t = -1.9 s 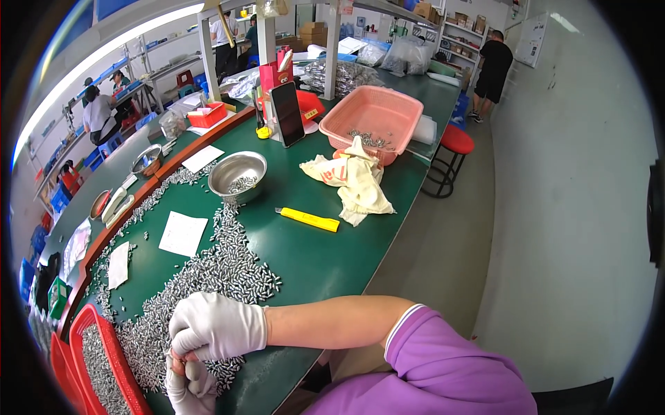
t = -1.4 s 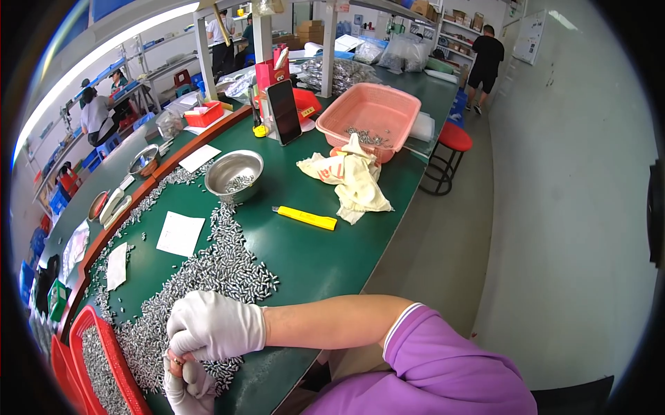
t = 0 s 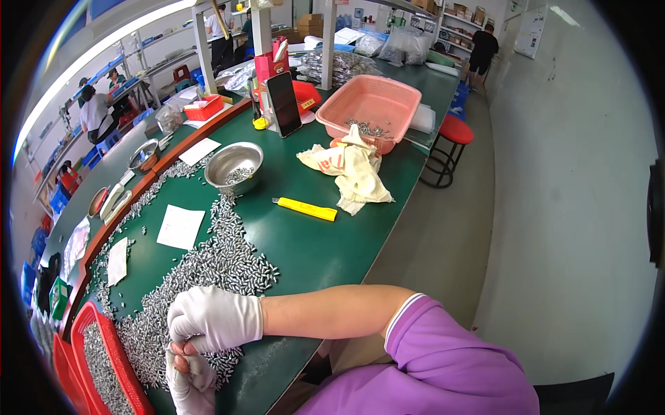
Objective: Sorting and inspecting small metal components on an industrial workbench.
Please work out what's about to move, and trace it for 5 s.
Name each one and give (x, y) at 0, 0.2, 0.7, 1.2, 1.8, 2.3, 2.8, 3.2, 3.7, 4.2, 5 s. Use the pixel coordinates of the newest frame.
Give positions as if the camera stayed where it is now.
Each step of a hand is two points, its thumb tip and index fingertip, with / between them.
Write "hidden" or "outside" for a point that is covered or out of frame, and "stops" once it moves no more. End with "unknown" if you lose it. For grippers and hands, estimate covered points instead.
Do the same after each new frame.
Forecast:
yellow utility knife: (306, 209) (306, 209) (306, 209) (306, 205) (288, 369) (281, 371) (276, 371) (304, 211) stops
left hand: (174, 354)/(182, 344) (178, 355)/(184, 344) (219, 359)/(211, 355) (259, 374)/(255, 370) (257, 377)/(254, 371) (255, 376)/(250, 374) (257, 377)/(249, 376) (213, 356)/(211, 353) (183, 348)/(189, 346) stops
right hand: (192, 349)/(187, 343) (193, 352)/(188, 346) (221, 215)/(216, 201) (324, 207)/(328, 201) (327, 380)/(293, 358) (328, 384)/(286, 363) (325, 384)/(283, 366) (334, 230)/(307, 211) (196, 343)/(182, 337) (198, 344)/(188, 339) (194, 339)/(179, 332)

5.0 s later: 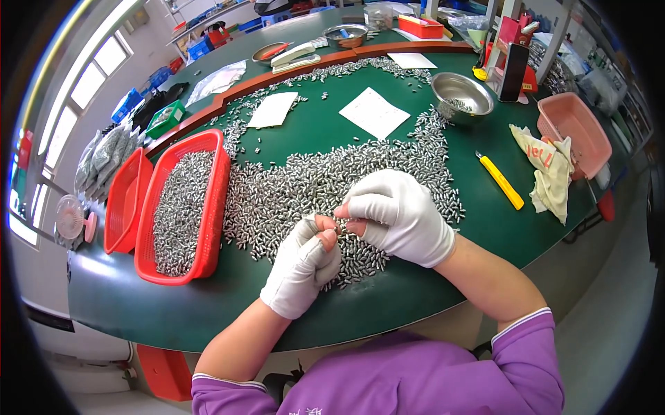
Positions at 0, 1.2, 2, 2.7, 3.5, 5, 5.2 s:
handful of small metal pieces: (338, 226) (326, 226) (326, 234) (335, 229) (341, 235) (336, 230) (323, 225)
left hand: (332, 230)/(333, 231) (320, 222)/(330, 225) (294, 218)/(331, 200) (296, 214)/(340, 201) (335, 235)/(336, 224) (327, 227)/(336, 227) (314, 221)/(326, 226)
right hand: (350, 228)/(345, 212) (358, 210)/(357, 198) (350, 251)/(337, 222) (350, 232)/(348, 224) (347, 234)/(348, 221) (350, 230)/(348, 215) (355, 225)/(354, 207)

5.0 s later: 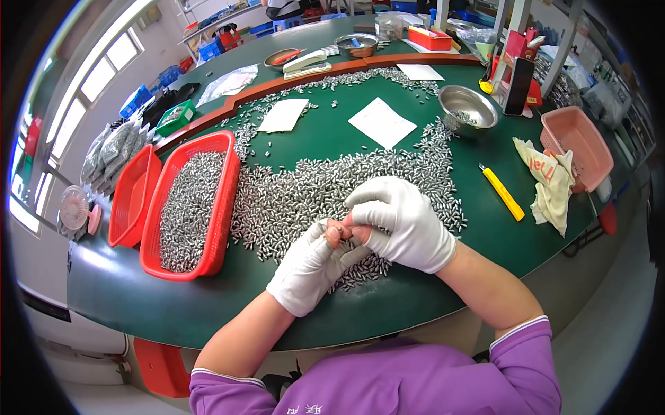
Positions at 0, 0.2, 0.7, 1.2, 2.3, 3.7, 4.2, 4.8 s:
handful of small metal pieces: (342, 231) (330, 226) (319, 226) (322, 224) (330, 234) (334, 235) (344, 231) (346, 236)
left hand: (334, 228)/(341, 229) (321, 221)/(333, 228) (310, 222)/(323, 228) (315, 224)/(326, 226) (326, 230)/(329, 234) (327, 232)/(328, 228) (334, 230)/(344, 225) (342, 236)/(346, 232)
right hand: (355, 232)/(354, 218) (360, 227)/(361, 210) (350, 246)/(341, 226) (351, 244)/(337, 228) (371, 190)/(368, 189) (370, 184)/(353, 189) (355, 226)/(342, 218) (359, 235)/(351, 225)

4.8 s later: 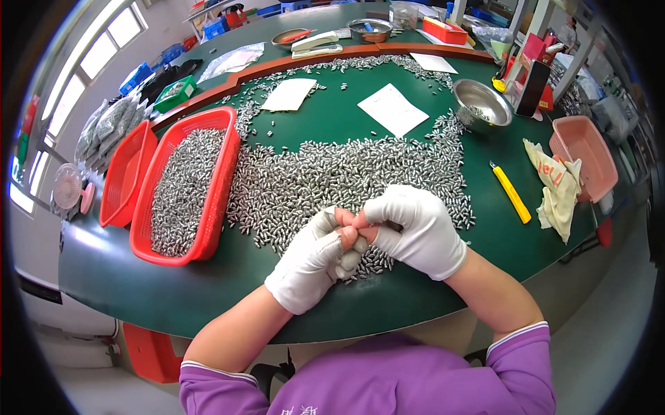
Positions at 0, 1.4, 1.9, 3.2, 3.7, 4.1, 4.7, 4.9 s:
left hand: (350, 227)/(353, 223) (341, 215)/(355, 227) (344, 219)/(353, 227) (354, 231)/(369, 228) (356, 229)/(366, 232) (348, 222)/(359, 226) (346, 222)/(348, 225) (346, 221)/(348, 226)
right hand: (366, 227)/(359, 216) (387, 182)/(366, 170) (389, 180)/(366, 176) (360, 227)/(360, 228) (358, 235)/(350, 219) (403, 176)/(384, 160) (394, 176)/(378, 162) (391, 174)/(373, 176)

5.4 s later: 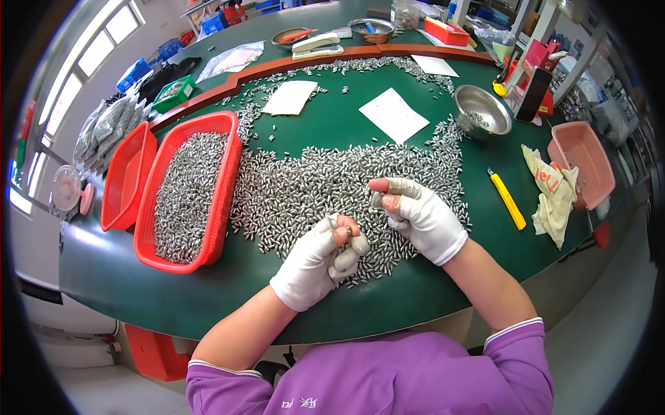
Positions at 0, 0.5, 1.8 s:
right hand: (383, 198)/(370, 184) (374, 209)/(360, 206) (379, 213)/(360, 195)

